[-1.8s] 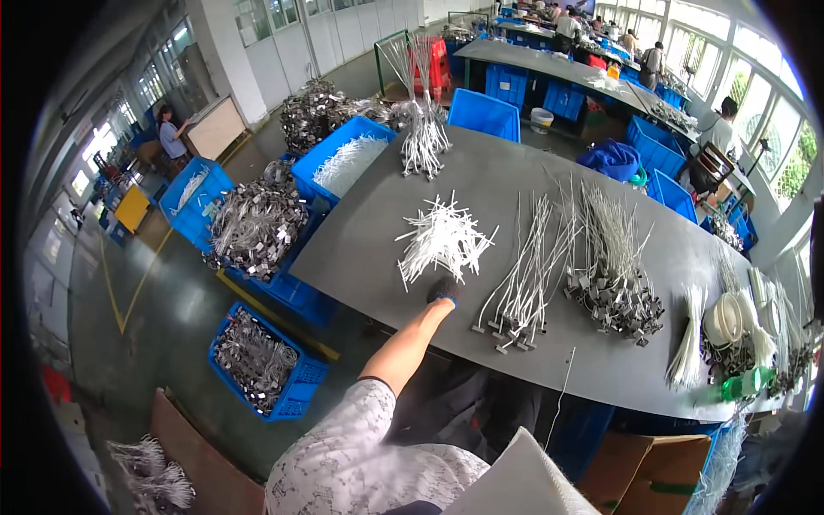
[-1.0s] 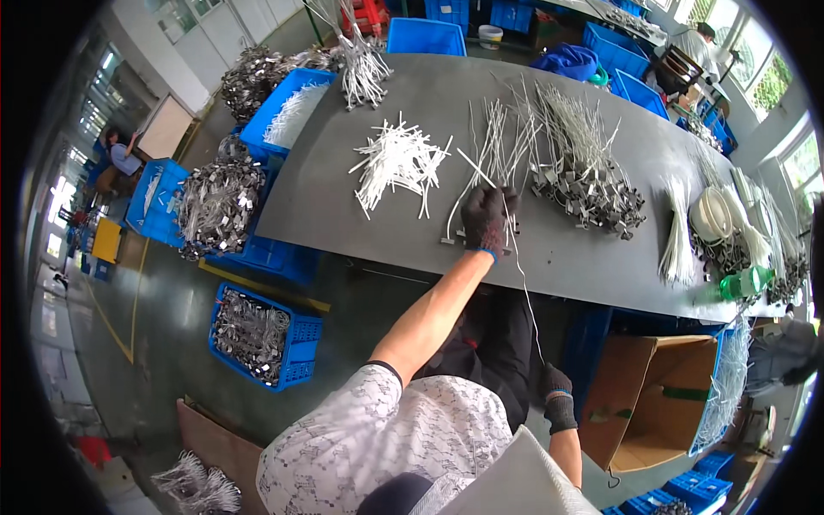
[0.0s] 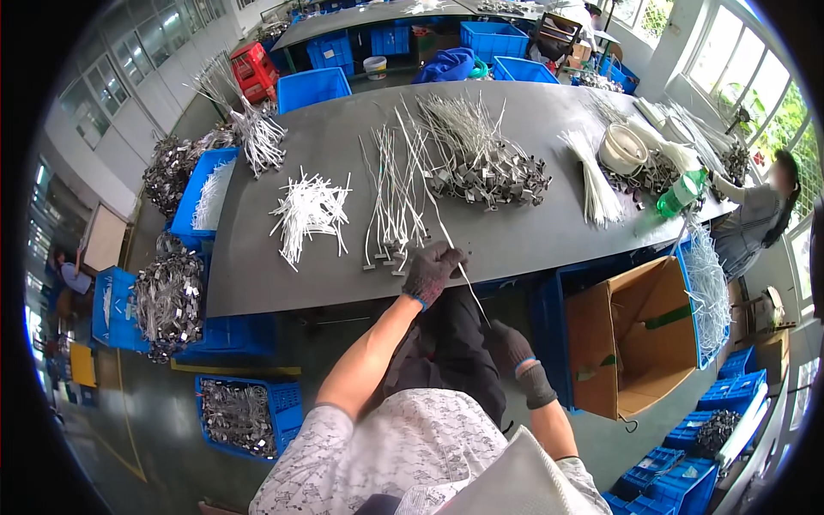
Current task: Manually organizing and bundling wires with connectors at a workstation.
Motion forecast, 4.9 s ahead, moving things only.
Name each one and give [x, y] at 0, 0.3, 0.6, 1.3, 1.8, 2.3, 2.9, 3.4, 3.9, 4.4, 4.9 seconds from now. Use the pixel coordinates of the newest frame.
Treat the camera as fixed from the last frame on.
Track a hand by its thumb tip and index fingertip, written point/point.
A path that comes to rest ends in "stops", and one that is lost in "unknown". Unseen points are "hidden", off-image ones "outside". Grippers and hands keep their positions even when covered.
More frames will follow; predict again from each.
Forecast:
thin wire with metal connector: [440, 221] [421, 191] [405, 198] hidden hidden hidden hidden hidden hidden hidden hidden
short white sleeve tube: [447, 236] [455, 258] [440, 253] hidden hidden hidden hidden hidden hidden hidden hidden
thin wire with metal connector: hidden hidden hidden [496, 205] [514, 251] [465, 263] [481, 282] [453, 256] [431, 223] [379, 197] hidden
short white sleeve tube: hidden hidden hidden [342, 238] [344, 243] [406, 209] [442, 226] [452, 259] [460, 265] hidden hidden
left hand: [460, 253]/[463, 260] [470, 277]/[472, 278] [458, 272]/[458, 272] [344, 254]/[339, 259] [341, 255]/[341, 259] [431, 210]/[434, 214] [457, 248]/[456, 250] [440, 230]/[448, 234] [476, 286]/[478, 287] [410, 234]/[407, 244] [347, 256]/[339, 257]
right hand: [486, 335]/[487, 332] [480, 294]/[477, 290] [467, 257]/[455, 261] [493, 235]/[488, 238] [523, 348]/[524, 346] [503, 358]/[502, 355] [512, 380]/[512, 378] [497, 357]/[495, 353] [475, 301]/[467, 284] [477, 203]/[491, 190] [502, 203]/[506, 200]

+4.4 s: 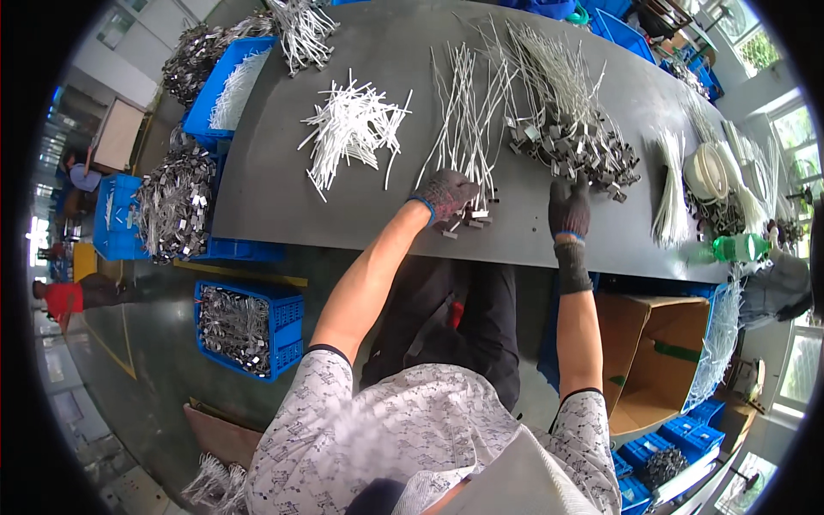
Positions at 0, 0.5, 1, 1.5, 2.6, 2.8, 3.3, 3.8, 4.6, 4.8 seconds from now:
thin wire with metal connector: hidden [581, 155] [566, 196] [567, 196] [500, 252] [498, 249] [501, 158] [458, 142] hidden hidden
short white sleeve tube: [389, 173] [391, 169] [387, 195] [394, 195] [422, 149] [436, 146] [521, 240] hidden hidden hidden
left hand: [476, 193]/[468, 200] [389, 188]/[378, 187] [386, 217]/[384, 219] [388, 212]/[388, 215] [452, 161]/[455, 162] [459, 166]/[461, 169] [531, 255]/[526, 255] [487, 199]/[484, 208] [388, 149]/[382, 152] [379, 163]/[381, 166]
right hand: [563, 182]/[581, 171] [584, 186]/[587, 181] [583, 226]/[584, 217] [554, 239]/[555, 231] [532, 336]/[536, 337] [532, 345]/[533, 344] [547, 272]/[539, 261] [563, 210]/[580, 208] [563, 280]/[561, 282] [576, 304]/[575, 306]

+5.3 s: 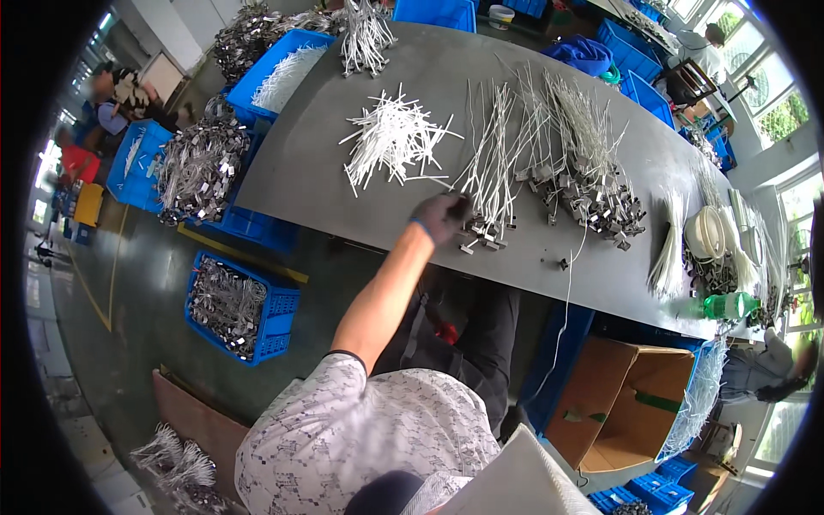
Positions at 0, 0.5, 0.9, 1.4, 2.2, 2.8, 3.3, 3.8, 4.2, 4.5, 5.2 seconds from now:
bundle of sleeved wires with connectors: [489, 167] [489, 167] [489, 167] [489, 167] [489, 167] [489, 167] [489, 167] [488, 167] [478, 171] [490, 187] [451, 80]
thin wire with metal connector: [568, 303] [529, 264] [538, 278] [529, 275] [511, 269] [510, 182] [490, 172] hidden hidden hidden hidden
short white sleeve tube: [444, 184] [461, 151] [529, 188] [517, 241] [503, 217] [513, 246] [496, 224] hidden hidden hidden hidden
left hand: [455, 193]/[457, 192] [486, 169]/[486, 166] [538, 214]/[539, 218] [529, 239]/[525, 250] [508, 189]/[506, 195] [519, 276]/[521, 269] [501, 230]/[500, 239] [468, 196]/[453, 190] [465, 201]/[458, 201] [484, 222]/[477, 215] [514, 123]/[511, 108]
right hand: [512, 413]/[512, 407] [527, 369]/[530, 364] [522, 370]/[524, 366] [542, 370]/[542, 363] [504, 375]/[502, 375] [508, 281]/[513, 263] [494, 247]/[496, 235] [510, 192]/[521, 200] [470, 180]/[476, 191] [471, 209]/[486, 205] [499, 199]/[533, 164]

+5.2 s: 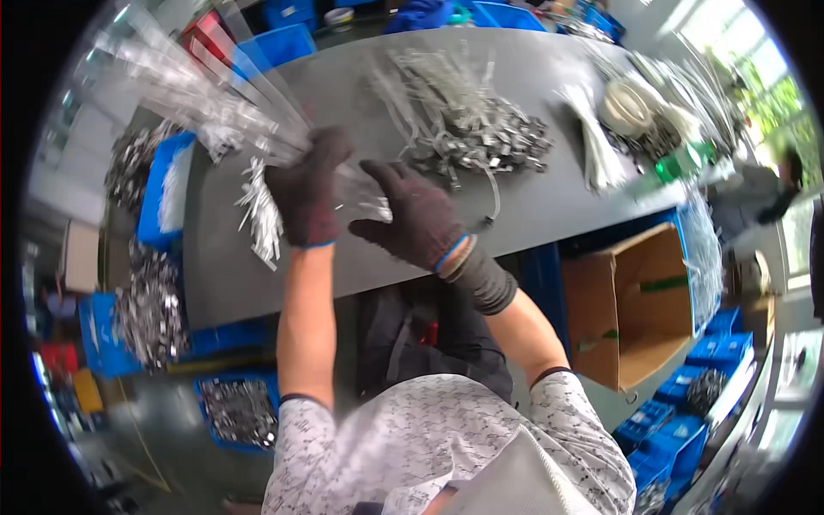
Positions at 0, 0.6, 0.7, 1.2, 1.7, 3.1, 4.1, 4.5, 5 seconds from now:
bundle of sleeved wires with connectors: [264, 139] [303, 166] [296, 173] [300, 175] [351, 164] [354, 179] [372, 187] [373, 176] [376, 185]
long white tie strip: hidden [588, 169] [585, 167] [553, 176] [463, 171] [390, 209] [380, 211] [382, 205] [380, 195]
left hand: [332, 143]/[325, 129] [323, 132]/[325, 135] [308, 132]/[311, 134] [326, 129]/[326, 129] [382, 144]/[385, 142] [382, 191]/[378, 192] [398, 161]/[400, 173] [394, 158]/[395, 160] [390, 180]/[383, 176]
right hand: [363, 217]/[374, 166] [580, 194]/[586, 190] [582, 190]/[589, 189] [546, 231]/[550, 230] [451, 192]/[453, 190] [410, 229]/[400, 230] [419, 130]/[415, 119] [400, 174]/[398, 185] [396, 193]/[382, 189]

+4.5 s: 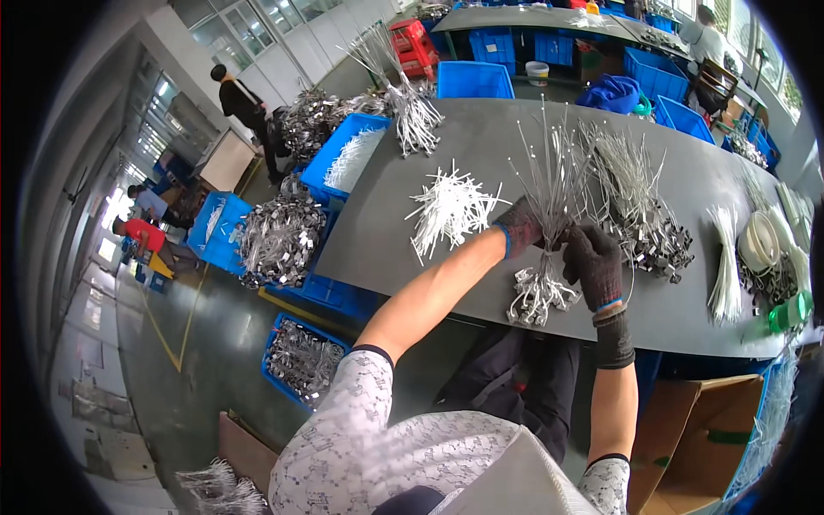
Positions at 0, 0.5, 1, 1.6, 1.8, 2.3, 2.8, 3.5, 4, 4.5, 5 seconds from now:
bundle of sleeved wires with connectors: [550, 225] [546, 233] [547, 230] [544, 229] [542, 232] [540, 233] [545, 228] [324, 241] [273, 229] [342, 169] [404, 121]
left hand: [571, 217]/[570, 220] [560, 234]/[555, 229] [529, 194]/[533, 219] [565, 225]/[565, 226] [563, 237]/[562, 234] [544, 235]/[537, 240] [576, 224]/[570, 222] [218, 147]/[269, 171] [186, 143]/[229, 140] [319, 100]/[338, 116] [393, 89]/[377, 93]
right hand: [572, 232]/[566, 240] [561, 246]/[551, 239] [575, 255]/[576, 249] [563, 246]/[561, 249] [565, 264]/[557, 242] [563, 248]/[565, 244] [569, 263]/[579, 251] [612, 368]/[612, 363] [578, 333]/[576, 329] [531, 272]/[534, 262] [528, 280]/[532, 267]

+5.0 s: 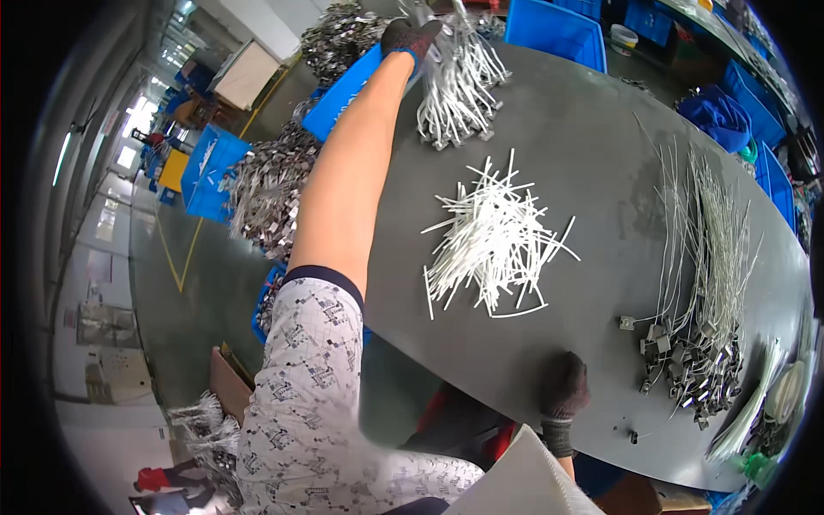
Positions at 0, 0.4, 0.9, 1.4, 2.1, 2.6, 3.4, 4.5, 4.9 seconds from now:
thin wire with metal connector: [675, 409] [675, 409] [675, 409] [673, 387] [591, 446] [583, 449] [628, 350] [612, 297] [612, 297]
short white sleeve tube: [519, 313] [519, 313] [526, 342] [532, 371] [613, 388] [613, 404] [588, 432] [588, 374] [588, 374]
thin wire with metal connector: [663, 264] [663, 264] [663, 264] [663, 264] [663, 264] [663, 264] [663, 264] [665, 274] [670, 280]
short white sleeve tube: hidden hidden hidden hidden hidden hidden hidden [524, 204] [515, 290]
left hand: [437, 22]/[411, 25] [466, 156]/[453, 158] [503, 304]/[495, 295] [522, 375]/[522, 371] [618, 408]/[618, 407] [609, 428]/[604, 426] [576, 454]/[574, 448] [523, 235]/[512, 226] [521, 276]/[516, 286]
right hand: [559, 368]/[571, 353] [560, 368]/[569, 353] [580, 404]/[591, 392] [638, 405]/[634, 402] [557, 499]/[560, 494] [556, 500]/[560, 495] [591, 445]/[583, 434] [624, 313]/[625, 325] [625, 313]/[629, 315]

